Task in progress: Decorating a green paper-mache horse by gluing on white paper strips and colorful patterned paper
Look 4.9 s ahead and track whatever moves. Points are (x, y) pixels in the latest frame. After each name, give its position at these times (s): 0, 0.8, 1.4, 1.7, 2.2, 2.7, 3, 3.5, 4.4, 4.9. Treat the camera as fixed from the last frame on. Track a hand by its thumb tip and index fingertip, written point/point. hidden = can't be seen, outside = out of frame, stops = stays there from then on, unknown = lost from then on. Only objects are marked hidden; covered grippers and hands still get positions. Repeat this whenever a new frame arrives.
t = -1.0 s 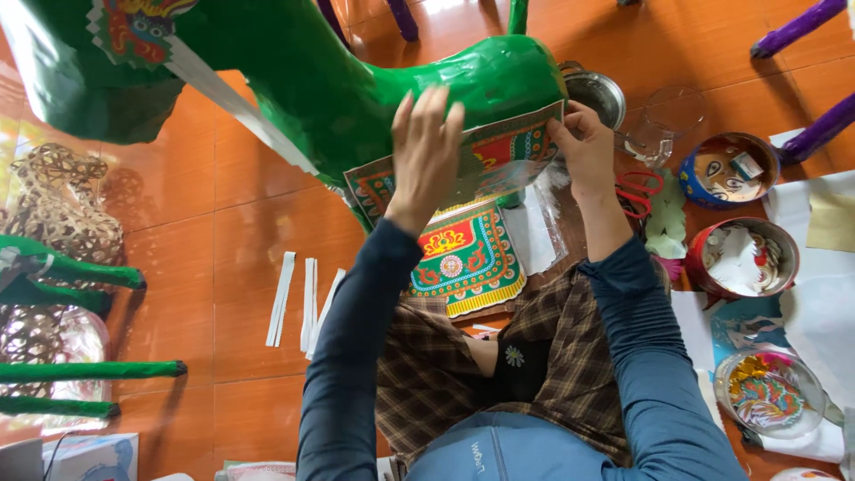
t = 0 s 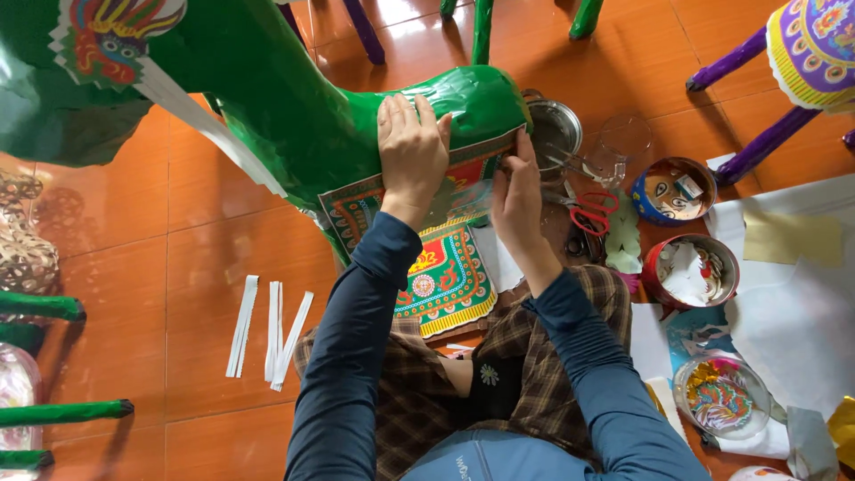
green paper-mache horse: (363, 144) (389, 146) (418, 129) (417, 127) (341, 159) stops
left hand: (449, 111)/(415, 93) (363, 260)/(332, 236) (407, 264)/(384, 239) (408, 259)/(385, 235) (260, 360)/(254, 364) outside outside outside (360, 351)/(358, 340) (419, 320)/(419, 310)
right hand: (498, 171)/(502, 158) (450, 191)/(443, 164) (385, 196)/(364, 181) (385, 194)/(353, 179) (479, 278)/(474, 279) (488, 265)/(492, 264) (480, 266)/(481, 262) (473, 268)/(473, 263) (423, 301)/(425, 296) (490, 263)/(492, 264)

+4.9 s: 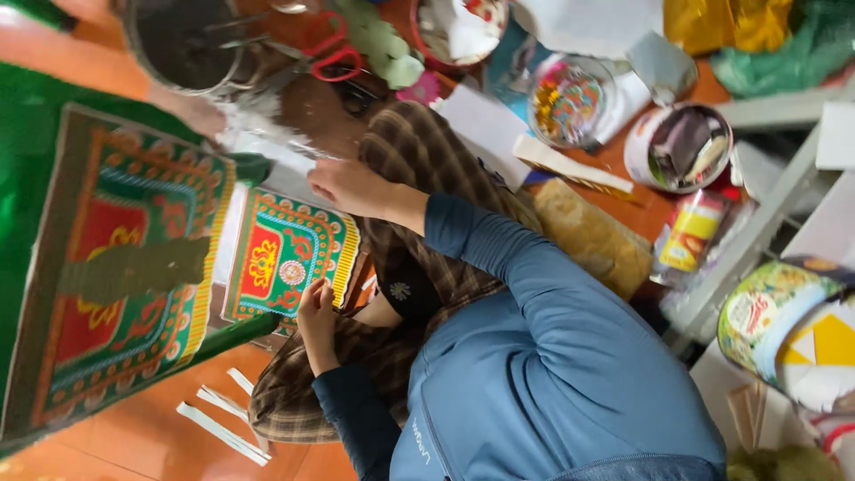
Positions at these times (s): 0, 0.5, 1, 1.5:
bunch of tan paper strips: (572, 166) (572, 166) (387, 175) (341, 273)
left hand: (329, 285)/(323, 277) (336, 284)/(331, 279) (320, 260)/(342, 250) (330, 256)/(335, 253)
right hand: (319, 189)/(321, 187) (517, 157)/(521, 150) (377, 213)/(374, 217) (362, 315)/(344, 308)

